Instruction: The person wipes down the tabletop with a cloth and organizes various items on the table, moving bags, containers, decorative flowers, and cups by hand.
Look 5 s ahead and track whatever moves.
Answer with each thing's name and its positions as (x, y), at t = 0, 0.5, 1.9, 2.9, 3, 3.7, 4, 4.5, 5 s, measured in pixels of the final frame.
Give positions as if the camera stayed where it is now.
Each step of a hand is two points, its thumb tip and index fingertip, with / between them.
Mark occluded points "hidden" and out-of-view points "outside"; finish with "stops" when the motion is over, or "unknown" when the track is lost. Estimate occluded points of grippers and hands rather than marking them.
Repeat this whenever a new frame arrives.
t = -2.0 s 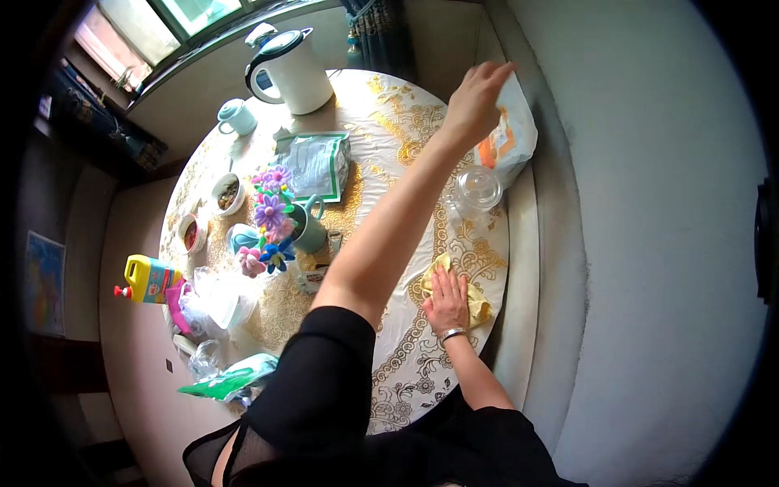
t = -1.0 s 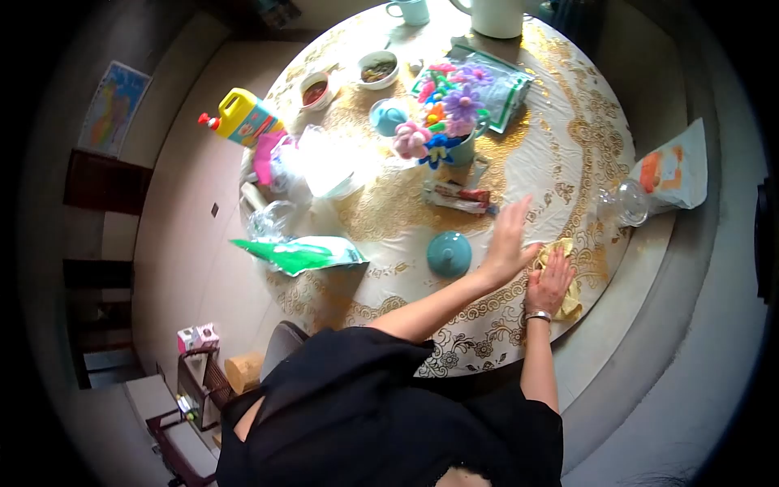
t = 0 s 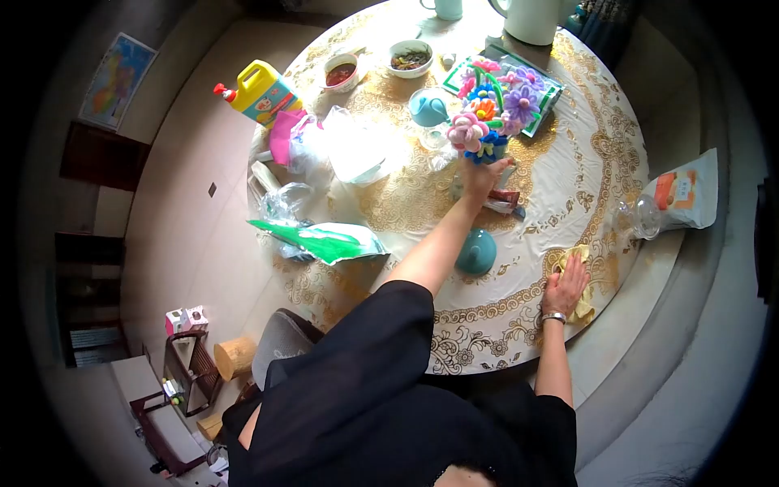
teal pot of colorful craft flowers: (491, 112) (486, 115) (624, 269) (648, 276) (647, 275) (636, 271) stops
yellow cloth: (573, 284) (575, 283) (562, 269) (580, 298) (581, 297) (581, 286) (582, 293) stops
left hand: (510, 158)/(484, 133) (504, 151)/(495, 134) (575, 285)/(584, 262) (632, 214)/(636, 214) (629, 211)/(632, 212) (613, 219)/(612, 201) (607, 236)/(611, 222) (614, 235)/(615, 231) (613, 219)/(617, 218)

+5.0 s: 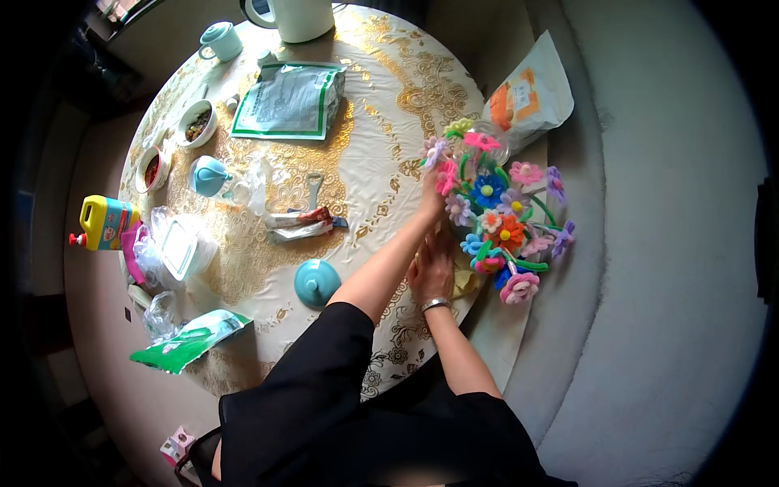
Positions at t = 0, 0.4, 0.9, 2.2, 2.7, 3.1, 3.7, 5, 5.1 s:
yellow cloth: (455, 270) (454, 263) (456, 270) (449, 265) (449, 266) (448, 261) (422, 300) (445, 296) (446, 303)
left hand: (450, 172)/(453, 168) (462, 168)/(461, 153) (456, 167)/(459, 166) (465, 227)/(460, 198) (463, 230)/(459, 198) (420, 265)/(414, 235) (330, 322)/(331, 306) (473, 236)/(456, 200) (461, 259)/(441, 211)
right hand: (416, 261)/(426, 232) (415, 261)/(425, 231) (415, 260)/(425, 233) (416, 254)/(422, 234) (415, 259)/(425, 241) (413, 260)/(422, 234) (396, 305)/(394, 280) (407, 302)/(421, 274) (407, 303)/(422, 275)

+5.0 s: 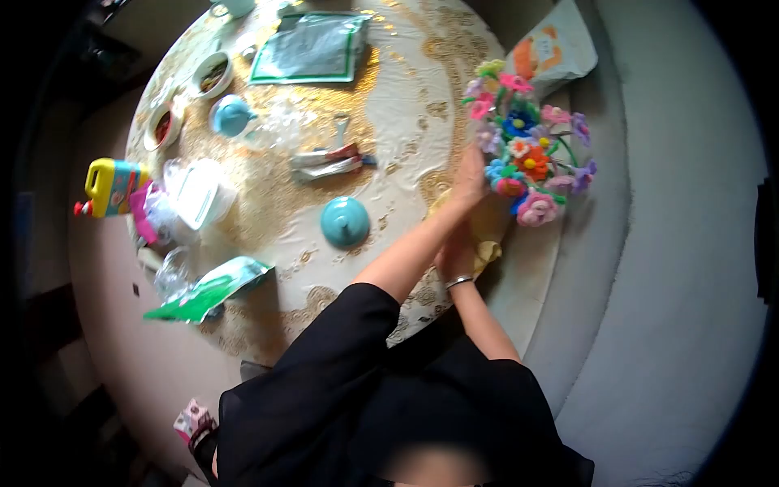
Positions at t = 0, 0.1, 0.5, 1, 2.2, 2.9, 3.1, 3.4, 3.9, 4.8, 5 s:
yellow cloth: (472, 234) (473, 241) (463, 234) (466, 233) (465, 233) (448, 131) (412, 163) (454, 156) (419, 240) (417, 246) (406, 247)
round teal lid: (344, 223) (344, 223) (349, 221) (353, 221) hidden (345, 227) (332, 218) (329, 214) (408, 130) (334, 246) (313, 294)
left hand: (500, 174)/(484, 139) (488, 197)/(471, 148) (364, 251)/(353, 204) (365, 216)/(349, 194) (471, 125)/(459, 98) (325, 212)/(350, 207) (312, 202)/(342, 193) (289, 197)/(344, 188) (420, 135)/(405, 122) (353, 271)/(319, 209) (331, 317)/(310, 269)
right hand: (435, 240)/(449, 211) (434, 242)/(449, 213) (437, 238)/(442, 212) (436, 240)/(443, 214) (435, 240)/(442, 210) (422, 120)/(437, 103) (387, 167)/(388, 142) (428, 143)/(445, 126) (394, 255)/(387, 227) (391, 261)/(382, 234) (391, 259)/(381, 231)

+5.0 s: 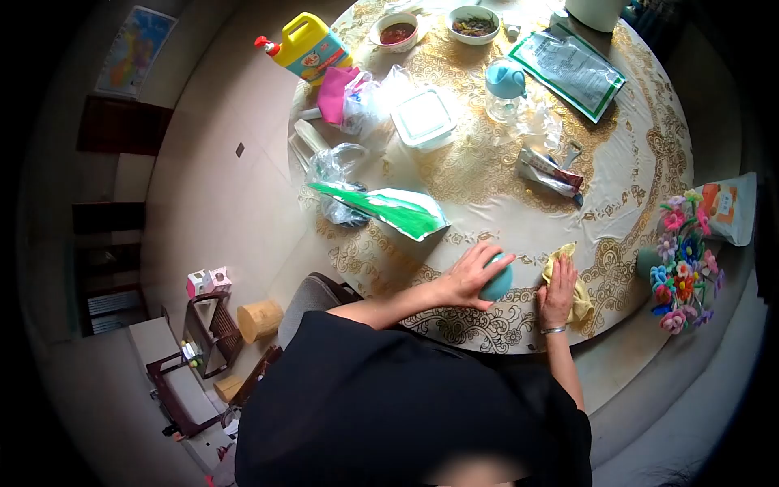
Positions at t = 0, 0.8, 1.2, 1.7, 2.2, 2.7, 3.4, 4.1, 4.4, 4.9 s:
yellow cloth: (567, 285) (574, 288) (574, 296) (577, 301) (576, 301) (576, 303) (575, 304) (575, 301) (574, 286) (573, 287)
round teal lid: (493, 276) (503, 278) (600, 242) (642, 222) (653, 218) (651, 222) (646, 221) (654, 226) stops
red and white sachets: (549, 173) (549, 173) (549, 173) (549, 173) (549, 173) (549, 173) (549, 173) (549, 173) (563, 184) (597, 202)
left hand: (489, 303)/(513, 256) (498, 295)/(516, 254) (614, 228)/(611, 225) (643, 200)/(643, 210) (656, 208)/(656, 201) (645, 238)/(658, 224) (642, 244)/(647, 237) (631, 234)/(649, 226) (550, 178)/(558, 164) (574, 217)/(579, 201)

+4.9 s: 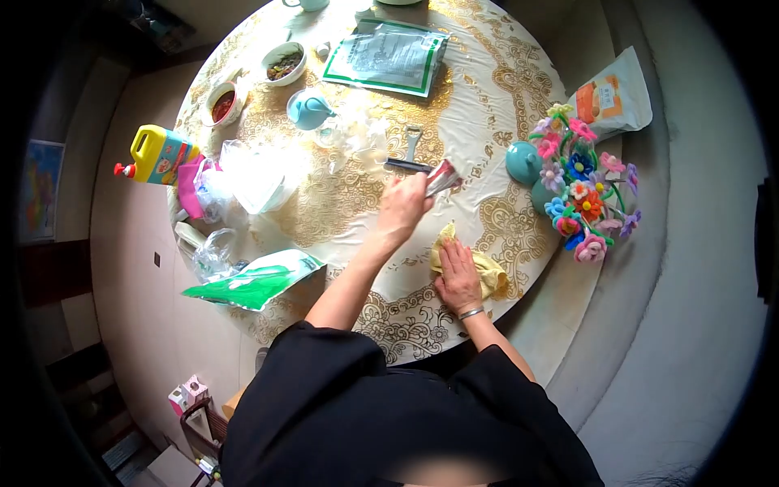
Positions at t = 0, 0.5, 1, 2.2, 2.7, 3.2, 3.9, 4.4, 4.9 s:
yellow cloth: (470, 264) (493, 271) (502, 266) hidden hidden (491, 272) (494, 268) (480, 271) (469, 276)
red and white sachets: (438, 179) (514, 150) (529, 130) stops
dark blue pen-like tool: (409, 166) (409, 166) (409, 166) (425, 180) (417, 132) (498, 129) (521, 128) (527, 130) (517, 130)
metal bottle opener: (413, 144) (413, 144) (413, 144) (413, 144) (425, 139) (504, 137) hidden hidden hidden
left hand: (430, 202)/(426, 185) (521, 160)/(502, 134) (542, 144)/(530, 130) (413, 176)/(415, 164) (418, 154)/(401, 140) (505, 158)/(488, 143) (530, 147)/(520, 146) (537, 149)/(523, 148) (531, 145)/(526, 150)

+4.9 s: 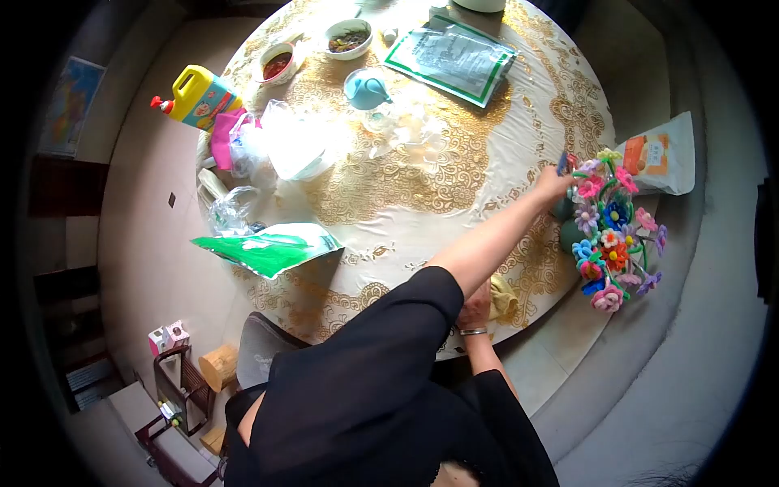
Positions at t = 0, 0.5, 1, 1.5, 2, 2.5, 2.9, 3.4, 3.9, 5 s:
yellow cloth: (499, 297) (492, 298) (451, 292) (453, 299) (491, 334) (489, 363) (494, 410) (472, 408) (472, 408) (381, 317)
metal bottle opener: hidden (561, 158) (535, 163) hidden hidden hidden hidden hidden hidden hidden
green and white pouch: (270, 248) (270, 248) (270, 248) (270, 243) (390, 209) (567, 314) (531, 391) (554, 368) (587, 330) (585, 314)
left hand: (573, 182)/(566, 186) (553, 189)/(551, 174) (440, 252)/(441, 220) (278, 243)/(250, 224) (345, 241)/(349, 221) (510, 296)/(524, 292) (533, 343)/(543, 348) (559, 356)/(573, 344) (556, 319)/(551, 291) (301, 304)/(305, 294)
right hand: (450, 286)/(458, 268) (451, 289)/(460, 267) (456, 287)/(463, 260) (457, 288)/(464, 261) (455, 287)/(465, 264) (435, 294)/(440, 270) (433, 345)/(441, 328) (513, 374)/(516, 375) (552, 338)/(542, 341) (431, 305)/(433, 279)

